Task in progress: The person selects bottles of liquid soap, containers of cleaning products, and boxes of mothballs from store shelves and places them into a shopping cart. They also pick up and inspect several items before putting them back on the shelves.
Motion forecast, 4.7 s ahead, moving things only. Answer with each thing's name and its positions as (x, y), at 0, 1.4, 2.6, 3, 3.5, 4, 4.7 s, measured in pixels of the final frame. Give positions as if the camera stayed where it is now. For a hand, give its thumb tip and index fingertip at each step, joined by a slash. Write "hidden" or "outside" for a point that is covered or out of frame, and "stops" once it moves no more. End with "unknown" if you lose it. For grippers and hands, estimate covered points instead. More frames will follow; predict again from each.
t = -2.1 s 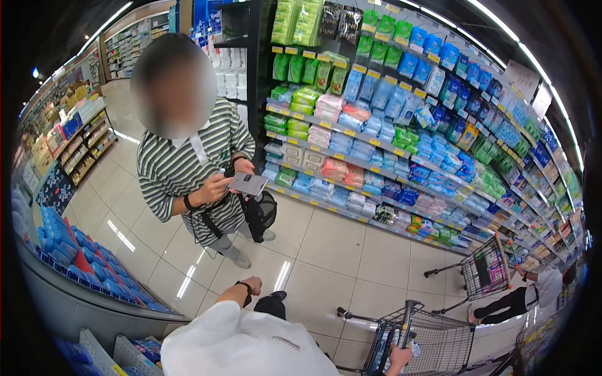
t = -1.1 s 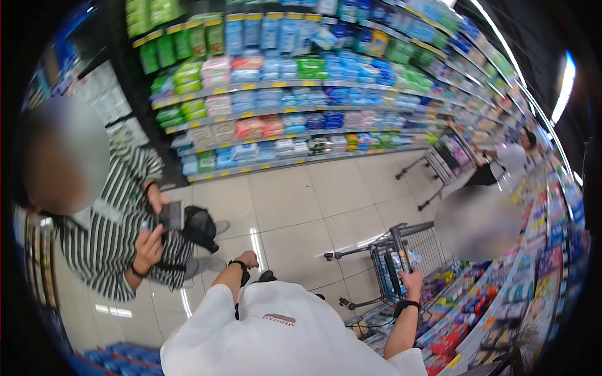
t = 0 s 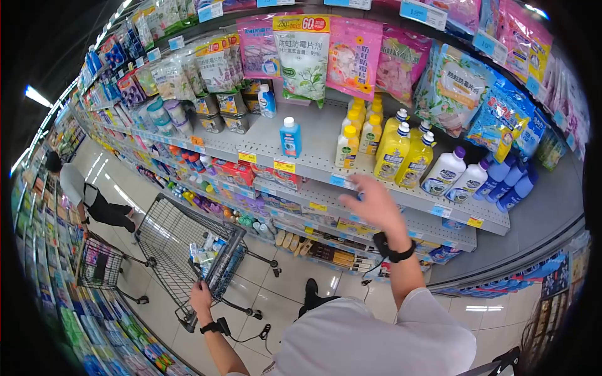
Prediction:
metal shopping cart: (191, 252) (185, 241) (169, 254) (169, 256) (172, 252) (189, 239) (188, 238)
white bottle with yellow cap: (371, 135) (342, 132) (197, 239) (206, 247) (201, 250) hidden hidden
white bottle with yellow cap: hidden hidden hidden hidden hidden (324, 107) (361, 116)
right hand: (344, 198)/(351, 179) (348, 123)/(350, 119) (209, 238)/(202, 231) (216, 238)/(214, 236) (219, 243)/(218, 241) (294, 175)/(293, 165) (359, 122)/(364, 122)

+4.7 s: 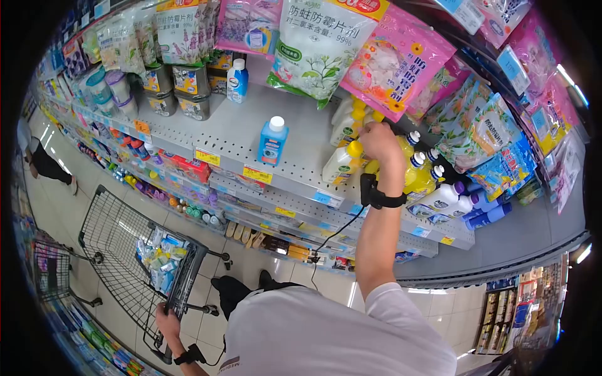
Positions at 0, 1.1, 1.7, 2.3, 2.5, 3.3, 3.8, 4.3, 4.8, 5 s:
white bottle with yellow cap: (366, 127) (382, 140) (345, 178) (169, 261) (172, 257) hidden hidden hidden hidden hidden
white bottle with yellow cap: (345, 130) (345, 130) (345, 130) (345, 130) (345, 130) (345, 130) (346, 129) (349, 131) (361, 129) (374, 127)
right hand: (361, 133)/(364, 132) (385, 154)/(384, 143) (357, 227)/(355, 236) (181, 263)/(175, 265) (181, 259)/(176, 260) (375, 147)/(375, 141) (354, 116)/(354, 104) (360, 127)/(369, 117) (374, 145)/(384, 131) (391, 157)/(404, 141)

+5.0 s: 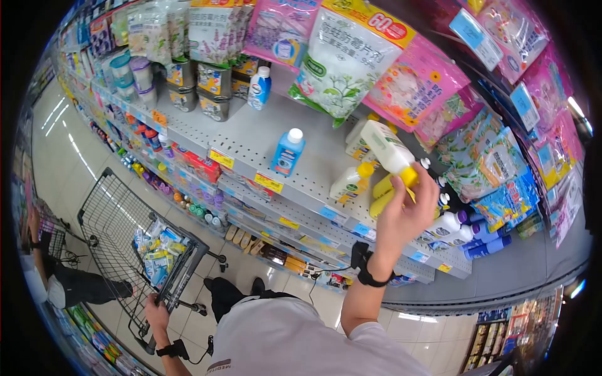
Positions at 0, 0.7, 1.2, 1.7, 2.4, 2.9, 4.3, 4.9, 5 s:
metal shopping cart: (138, 244) (125, 249) (121, 250) (132, 243) (137, 242) (137, 243) (136, 244) (135, 246) (130, 243)
white bottle with yellow cap: (388, 150) (147, 247) (162, 257) (167, 247) hidden hidden hidden hidden hidden
white bottle with yellow cap: (360, 133) (360, 133) (360, 133) (360, 133) (362, 139) (363, 142) (363, 143) (380, 145) (377, 148)
right hand: (402, 180)/(416, 166) (161, 247)/(155, 235) (172, 255)/(166, 247) (190, 258)/(186, 253) (381, 130)/(393, 99) (362, 139)/(364, 134) (378, 150)/(381, 135) (399, 174)/(406, 152) (399, 183)/(406, 159)

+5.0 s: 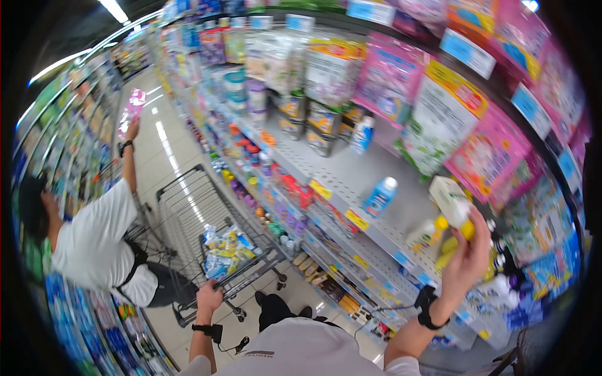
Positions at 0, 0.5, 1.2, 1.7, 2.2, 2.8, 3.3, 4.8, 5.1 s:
white bottle with yellow cap: (452, 203) (256, 230) (244, 253) hidden hidden hidden hidden hidden hidden
white bottle with yellow cap: hidden (454, 206) (454, 206) (454, 206) (454, 206) (453, 207) (452, 206) (243, 257) (238, 256)
right hand: (464, 234)/(472, 214) (269, 240)/(265, 226) (255, 253)/(253, 251) (353, 252)/(354, 246) (459, 199)/(465, 194) (460, 203)/(462, 194) (458, 212)/(461, 202) (255, 258)/(245, 253) (264, 254)/(256, 250)

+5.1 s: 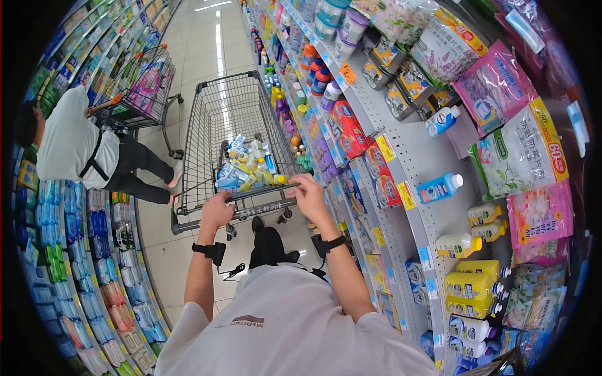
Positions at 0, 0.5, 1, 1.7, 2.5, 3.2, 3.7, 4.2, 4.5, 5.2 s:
metal shopping cart: (235, 146) (246, 151) (248, 151) (250, 151) (249, 153) (249, 150) (240, 150) (238, 148) (247, 152) (251, 151)
white bottle with yellow cap: (489, 230) (489, 230) (489, 230) (483, 232) (486, 227) (509, 260) (304, 164) (283, 179) hidden hidden
right hand: (298, 188)/(291, 180) (399, 253)/(402, 240) (495, 234)/(502, 232) (499, 222)/(508, 213) (490, 236)/(497, 227) (500, 287)/(519, 281) (312, 182)/(310, 165) (301, 185)/(296, 174) (338, 222)/(338, 213) (492, 222)/(502, 213)

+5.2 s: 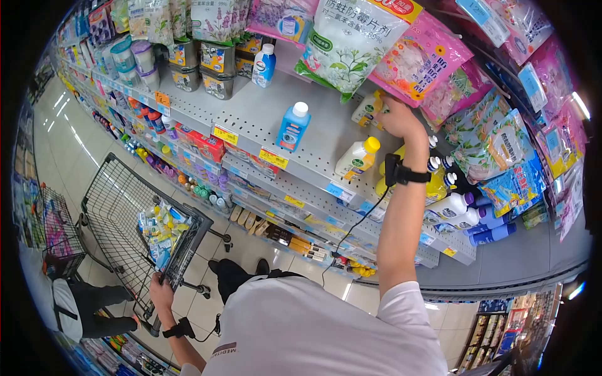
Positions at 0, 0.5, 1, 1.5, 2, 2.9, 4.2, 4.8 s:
metal shopping cart: (143, 227) (142, 231) (143, 231) (142, 227) (138, 232) (133, 235) (145, 228) (143, 230)
white bottle with yellow cap: (367, 109) (365, 111) (368, 121) (381, 121) (225, 192) (158, 238) hidden hidden
right hand: (376, 112)/(382, 95) (374, 110)/(373, 88) (376, 124)/(376, 107) (392, 141)/(396, 116) (270, 218)/(261, 194) (207, 230)/(200, 222) (386, 107)/(389, 98) (383, 103)/(387, 88)

